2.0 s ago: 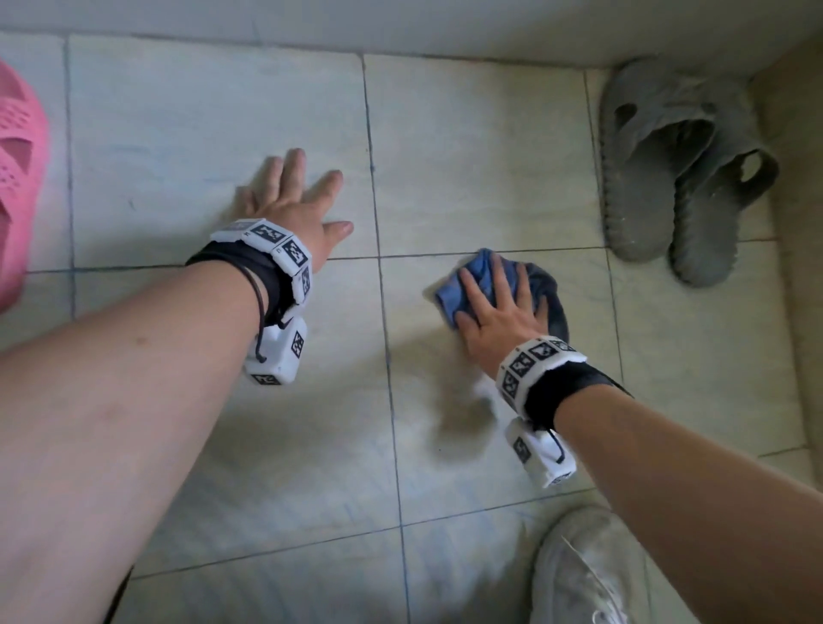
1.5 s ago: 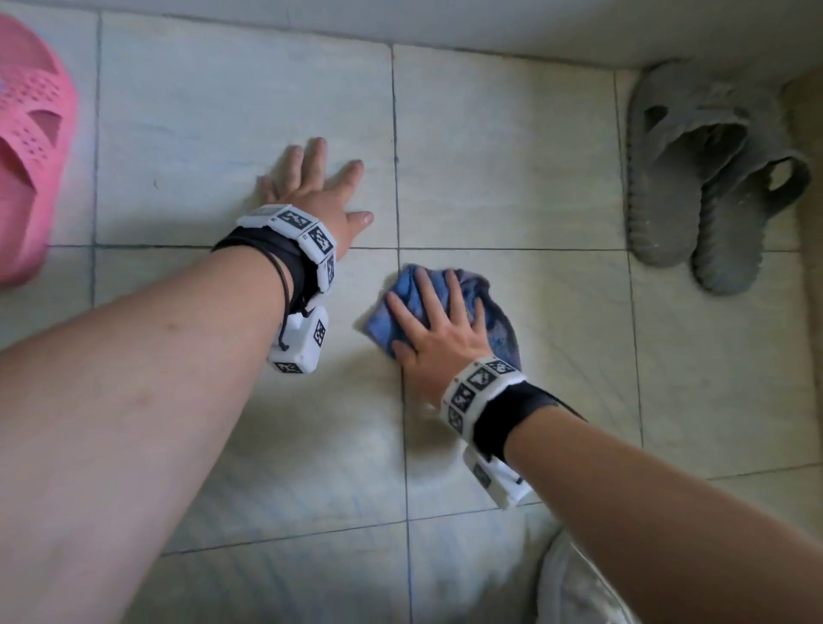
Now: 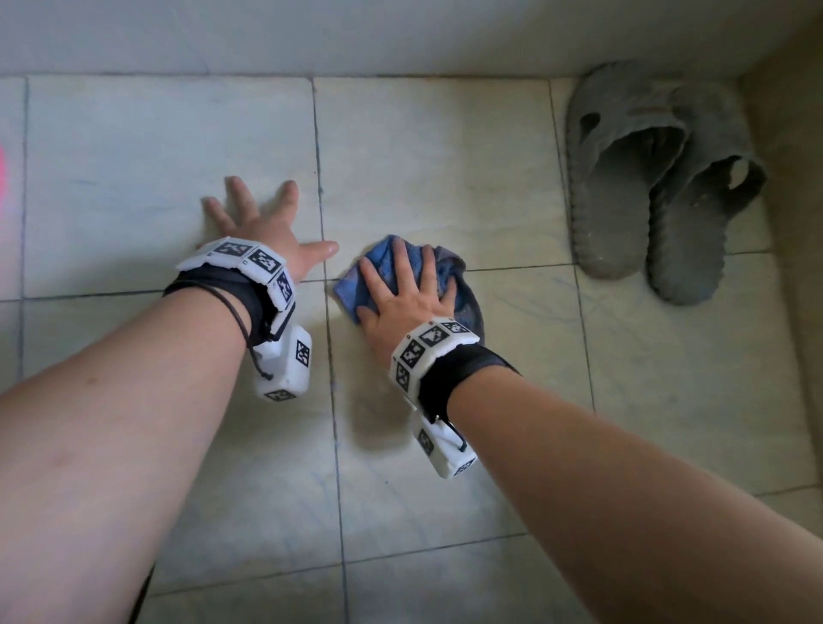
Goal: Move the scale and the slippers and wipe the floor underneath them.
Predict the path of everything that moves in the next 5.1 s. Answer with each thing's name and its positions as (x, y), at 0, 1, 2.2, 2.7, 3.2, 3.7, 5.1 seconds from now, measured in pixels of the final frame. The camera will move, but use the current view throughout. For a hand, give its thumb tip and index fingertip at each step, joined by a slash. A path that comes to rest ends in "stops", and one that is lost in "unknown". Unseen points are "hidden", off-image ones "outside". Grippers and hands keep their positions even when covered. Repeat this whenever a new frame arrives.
blue cleaning cloth: (408, 287) (596, 342) (619, 349) (619, 349) (619, 349) hidden (560, 331)
pair of gray slippers: (658, 184) (658, 184) (620, 176) (534, 157) (341, 176) (205, 209) (202, 208)
left hand: (335, 247)/(288, 186) (486, 233)/(462, 179) (492, 235)/(463, 175) (392, 235)/(365, 171) (132, 237)/(70, 190) outside (433, 248)/(412, 197)
right hand: (357, 304)/(361, 255) (579, 296)/(592, 273) (630, 133)/(645, 137) (532, 112)/(546, 102) (273, 138)/(326, 135) (96, 176)/(107, 160) (510, 315)/(538, 288)

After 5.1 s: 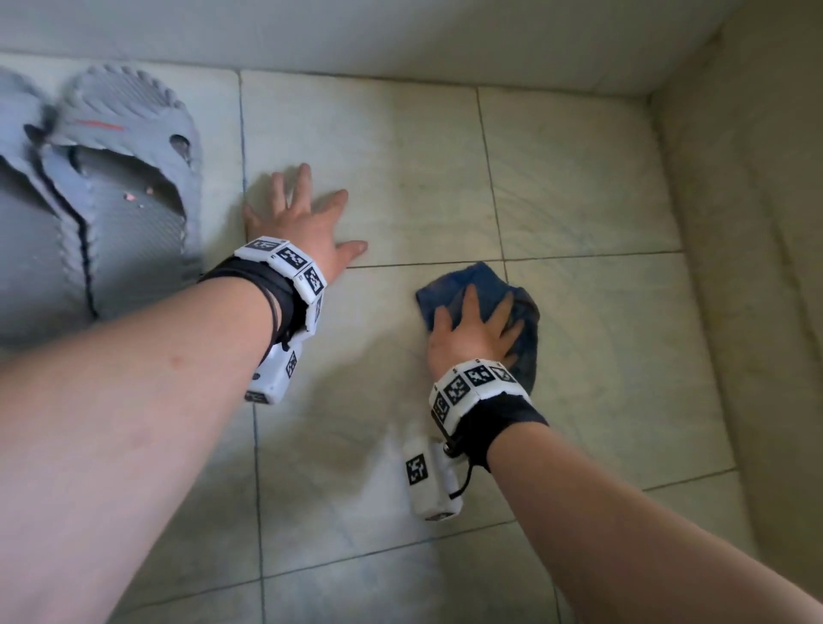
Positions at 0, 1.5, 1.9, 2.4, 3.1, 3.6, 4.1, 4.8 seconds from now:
blue cleaning cloth: (482, 318) (464, 210) (511, 142) (501, 144) (561, 209) (508, 227) (574, 234) (565, 263)
left hand: (362, 241)/(343, 191) (393, 196)/(377, 155) (415, 186)/(383, 141) (415, 187)/(384, 139) (417, 186)/(383, 142) (415, 217)/(399, 173) (407, 232)/(386, 184) (442, 239)/(428, 190)
right hand: (441, 307)/(469, 283) (417, 236)/(415, 193) (465, 164)/(472, 132) (453, 166)/(462, 135) (516, 227)/(528, 193) (453, 243)/(466, 203) (525, 236)/(554, 209) (518, 267)/(547, 237)

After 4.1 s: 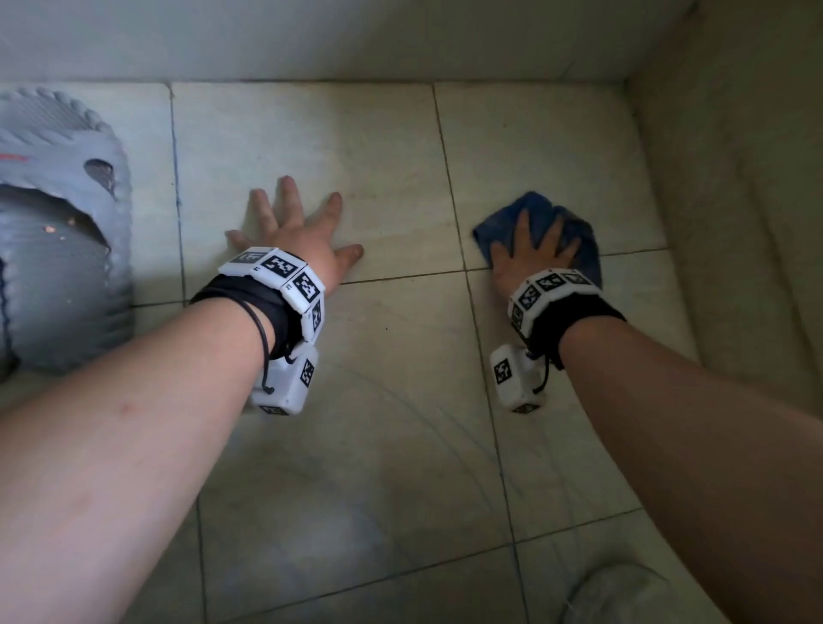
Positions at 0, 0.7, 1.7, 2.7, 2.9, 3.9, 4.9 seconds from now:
blue cleaning cloth: (538, 241) (529, 274) (477, 272) (391, 334) (389, 334) (578, 339) (527, 405)
left hand: (361, 246)/(337, 195) (399, 250)/(384, 198) (285, 246)/(270, 187) (274, 247)/(253, 193) (277, 248)/(253, 192) (400, 334)/(364, 263) (413, 331)/(370, 250)
right hand: (493, 242)/(524, 211) (486, 276)/(517, 242) (426, 270)/(464, 238) (326, 343)/(365, 296) (326, 342)/(365, 295) (527, 328)/(572, 310) (473, 399)/(511, 359)

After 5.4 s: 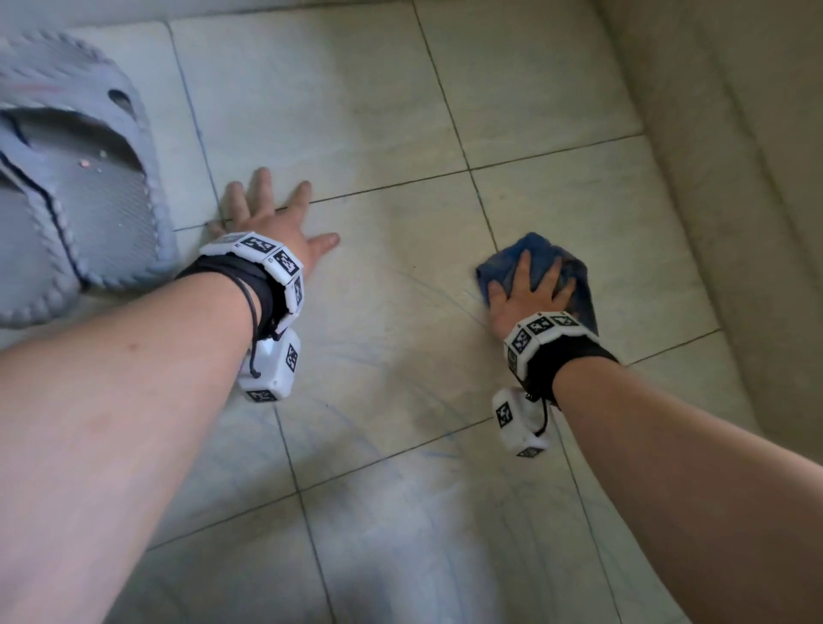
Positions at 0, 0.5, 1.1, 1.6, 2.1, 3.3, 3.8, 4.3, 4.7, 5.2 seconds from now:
blue cleaning cloth: (536, 280) (428, 285) (424, 262) (409, 250) (414, 246) (275, 304) (302, 296) (328, 297) (316, 293) (315, 314)
left hand: (337, 235)/(305, 183) (290, 248)/(256, 195) (295, 247)/(259, 193) (295, 245)/(258, 190) (299, 246)/(263, 189) (194, 278)/(192, 215) (192, 281)/(188, 215) (197, 283)/(189, 214) (198, 284)/(190, 215) (221, 285)/(194, 212)
right hand: (489, 282)/(524, 252) (383, 308)/(394, 257) (369, 286)/(386, 234) (352, 255)/(383, 209) (354, 255)/(385, 208) (207, 328)/(232, 270) (239, 314)/(262, 262) (270, 311)/(289, 259) (256, 303)/(278, 254) (263, 333)/(270, 283)

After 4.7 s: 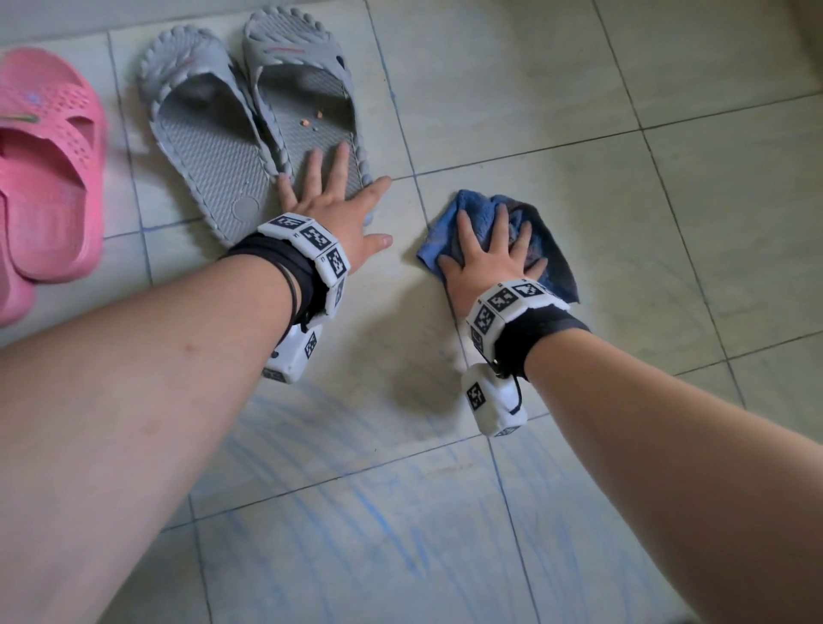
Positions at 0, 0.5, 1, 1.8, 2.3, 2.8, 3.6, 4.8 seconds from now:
blue cleaning cloth: (496, 246) (498, 265) (641, 256) (570, 279) (625, 272) (773, 284) (691, 276) (573, 271)
left hand: (389, 234)/(385, 171) (410, 235)/(388, 168) (463, 237)/(450, 180) (473, 233)/(458, 174) (511, 230)/(501, 181) (614, 245)/(591, 179) (592, 234)/(591, 184) (473, 243)/(464, 192)
right hand: (440, 254)/(458, 210) (449, 282)/(452, 235) (594, 257)/(620, 223) (517, 289)/(527, 245) (574, 278)/(581, 237) (722, 274)/(756, 256) (644, 272)/(663, 238) (520, 281)/(535, 234)

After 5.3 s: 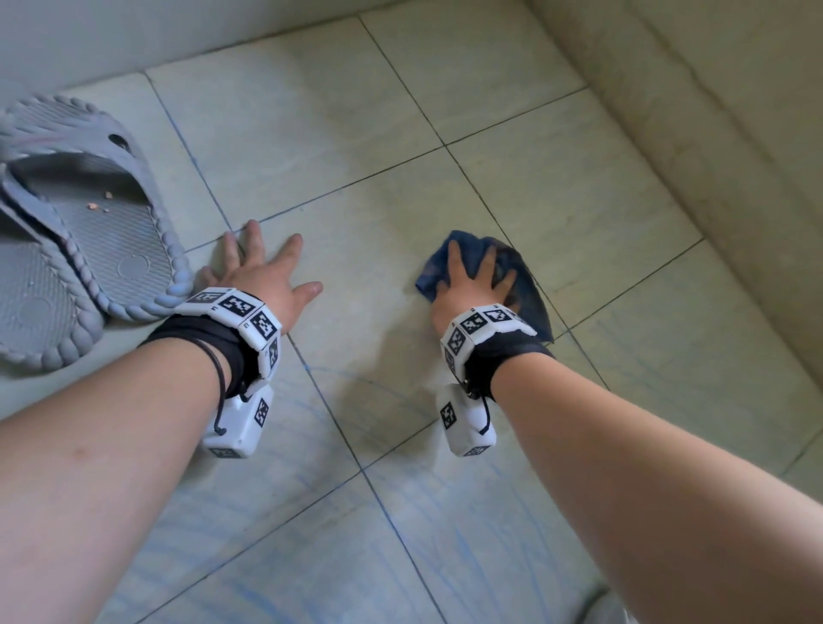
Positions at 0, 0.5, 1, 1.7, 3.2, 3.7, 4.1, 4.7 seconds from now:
blue cleaning cloth: (484, 283) (463, 295) (423, 316) (453, 337) (513, 374) (614, 369) (555, 372) (511, 388)
left hand: (319, 280)/(296, 234) (320, 278)/(298, 231) (334, 277)/(317, 230) (378, 276)/(364, 229) (431, 306)/(425, 257) (473, 321)/(450, 270) (505, 335)/(494, 287) (444, 328)/(441, 279)
right hand: (436, 287)/(452, 241) (410, 304)/(421, 267) (365, 330)/(380, 286) (397, 354)/(402, 312) (455, 371)/(482, 333) (567, 366)/(575, 336) (501, 385)/(511, 339) (446, 401)/(471, 353)

